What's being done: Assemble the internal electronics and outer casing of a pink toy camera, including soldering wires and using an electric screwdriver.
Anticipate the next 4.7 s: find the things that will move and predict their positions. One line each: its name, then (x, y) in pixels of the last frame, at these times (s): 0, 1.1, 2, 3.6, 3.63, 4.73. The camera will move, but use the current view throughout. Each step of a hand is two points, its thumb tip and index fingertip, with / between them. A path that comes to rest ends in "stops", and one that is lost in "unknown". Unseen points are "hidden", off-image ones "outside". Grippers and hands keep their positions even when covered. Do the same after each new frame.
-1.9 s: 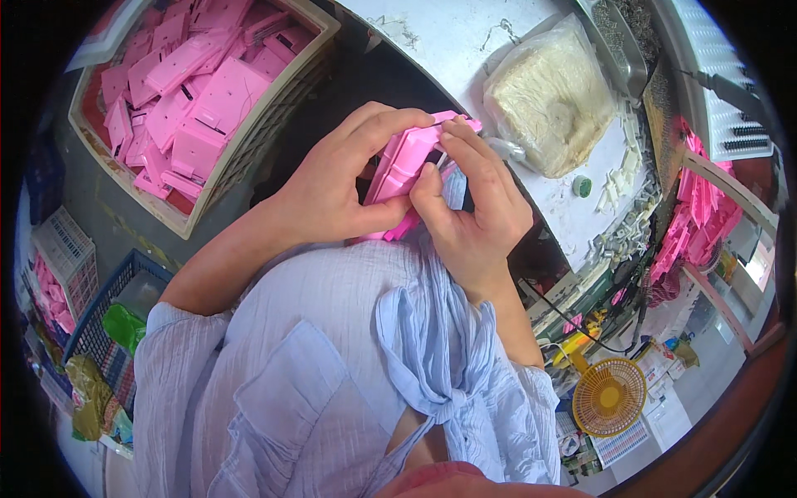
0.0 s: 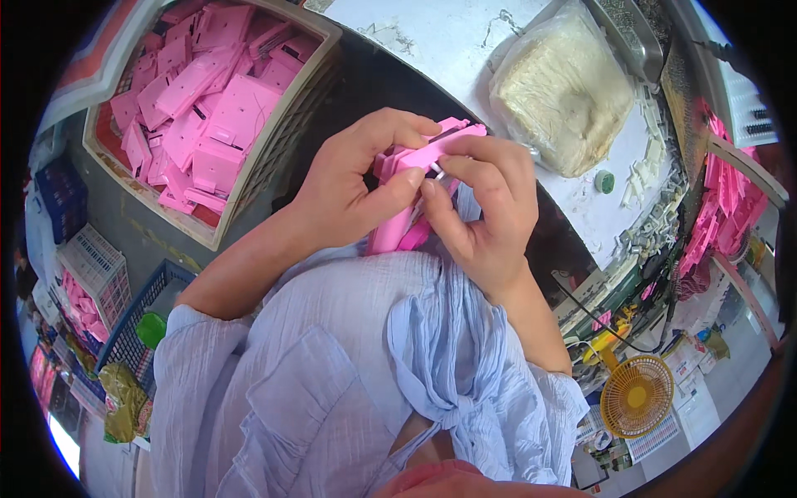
pink toy with closed casing: (413, 181) (401, 194) (399, 155) (583, 87) stops
left hand: (402, 174)/(422, 147) (395, 167)/(418, 149) (378, 161)/(388, 100) outside outside (554, 26)/(551, 17)
right hand: (423, 181)/(446, 161) (420, 174)/(426, 157) (408, 198)/(456, 114) (640, 106)/(646, 90) (633, 81)/(637, 63) (665, 81)/(662, 80)

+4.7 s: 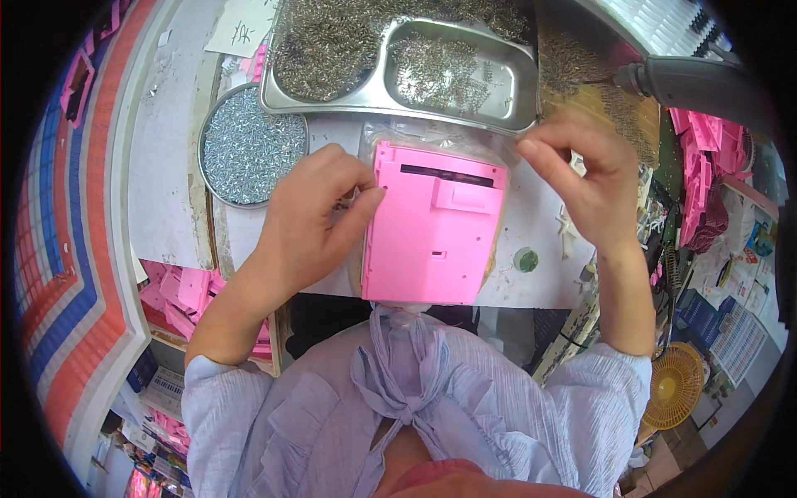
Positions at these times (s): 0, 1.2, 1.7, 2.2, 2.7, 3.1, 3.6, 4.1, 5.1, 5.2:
gray electric screwdriver: (710, 90) (710, 90) (710, 90) (710, 90) hidden hidden hidden hidden (672, 287) (671, 305)
left hand: (368, 194)/(358, 191) (368, 167)/(347, 185) (371, 163)/(360, 176) (393, 175)/(363, 182) (250, 150)/(243, 146) (436, 239)/(437, 233) (462, 242)/(462, 237) (246, 150)/(238, 148) (393, 191)/(377, 183) (397, 206)/(381, 189)
right hand: (520, 149)/(519, 145) (491, 163)/(484, 156) (504, 163)/(499, 142) (516, 172)/(511, 150) (525, 112)/(515, 87) (574, 167)/(571, 142) (590, 208)/(592, 196) unknown

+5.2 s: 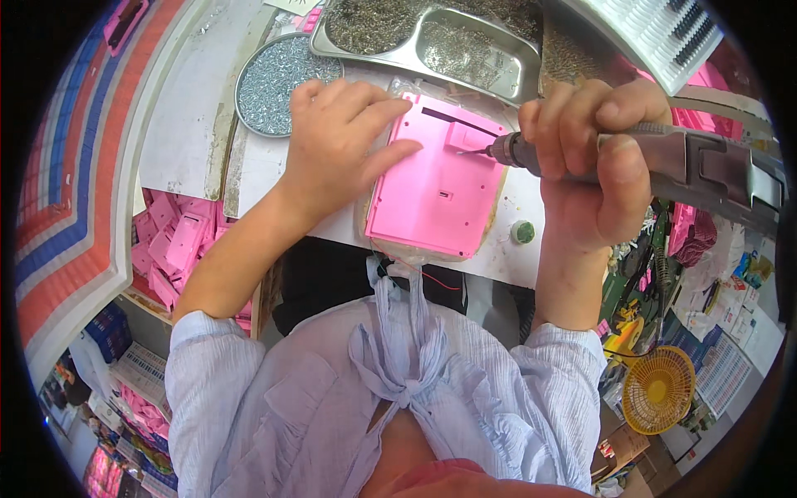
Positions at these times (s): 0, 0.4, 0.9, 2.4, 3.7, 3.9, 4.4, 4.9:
gray electric screwdriver: (660, 162) (656, 201) (627, 95) (634, 313) (661, 227) (643, 167) (685, 173) (606, 173)
left hand: (414, 147)/(403, 127) (435, 194)/(426, 184) (447, 200)/(450, 196) (345, 135)/(342, 113) (436, 203)/(427, 197) (434, 203)/(426, 199) (433, 202)/(431, 196) (408, 184)/(412, 171)
right hand: (644, 173)/(613, 113) (643, 233)/(629, 135) (552, 110)/(563, 71) (606, 342)/(636, 288) (565, 185)/(586, 175) (547, 118)/(569, 121) (620, 148)/(615, 84) (549, 196)/(535, 115)

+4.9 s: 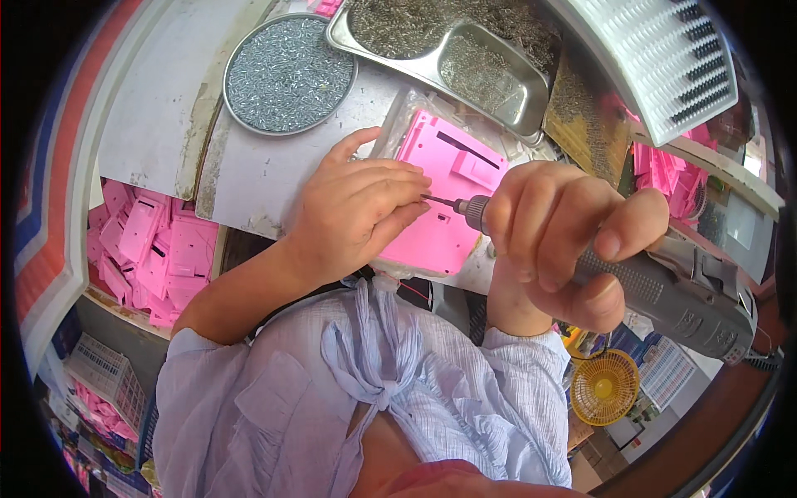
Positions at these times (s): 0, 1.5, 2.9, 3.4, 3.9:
gray electric screwdriver: (629, 276) (584, 169) (511, 290) (509, 356) (499, 361)
left hand: (410, 205)/(418, 194) (310, 88)/(295, 90) (328, 207)/(305, 214) (363, 229)/(368, 220) (362, 246)/(392, 223)
right hand: (602, 306)/(613, 247) (455, 128)/(489, 129) (383, 256)/(426, 235) (446, 353)/(465, 284) (391, 331)/(416, 300)

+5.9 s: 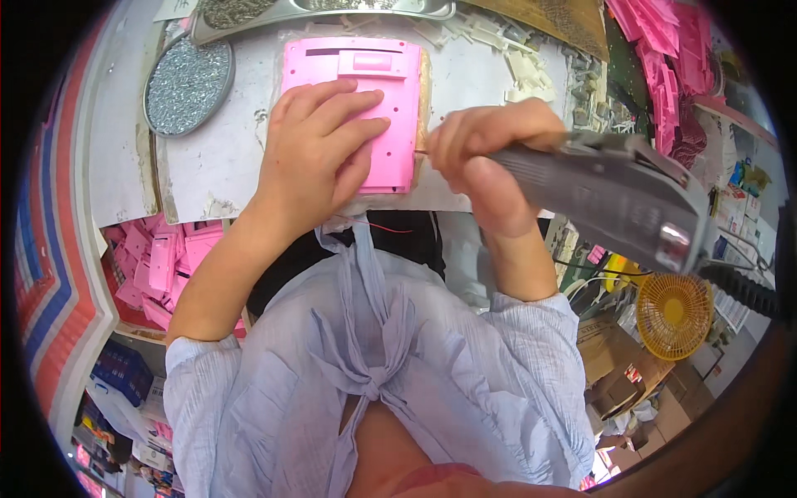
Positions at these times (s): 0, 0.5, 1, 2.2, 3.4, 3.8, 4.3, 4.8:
pink toy with closed casing: (355, 112) (221, 143) (185, 296) hidden hidden hidden hidden hidden
gray electric screwdriver: (585, 197) (701, 235) (614, 64) outside stops
left hand: (358, 150)/(379, 122) (168, 166)/(124, 160) (191, 304)/(195, 308) unknown
right hand: (457, 166)/(477, 129) (657, 202)/(666, 129) (522, 50)/outside (327, 6)/(238, 84) (395, 102)/(398, 99) (375, 92)/(384, 97) (376, 95)/(382, 95) (396, 229)/(381, 191)

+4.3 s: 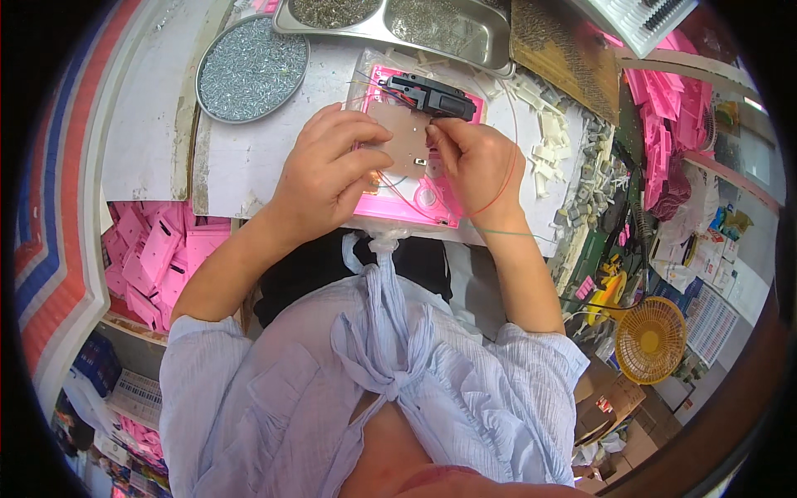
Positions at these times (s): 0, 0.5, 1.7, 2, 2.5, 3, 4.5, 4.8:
left hand: (360, 171)/(380, 161) (406, 237)/(425, 223) (345, 247)/(339, 243) (343, 241)/(333, 241) (341, 253)/(333, 251) (356, 256)/(354, 230) (352, 224)/(348, 207) (348, 224)/(345, 208)
right hand: (434, 133)/(438, 134) (446, 256)/(441, 222) (375, 220)/(384, 202) (399, 229)/(410, 199) (395, 223)/(398, 202) (364, 219)/(372, 204) outside (685, 26)/(678, 12)

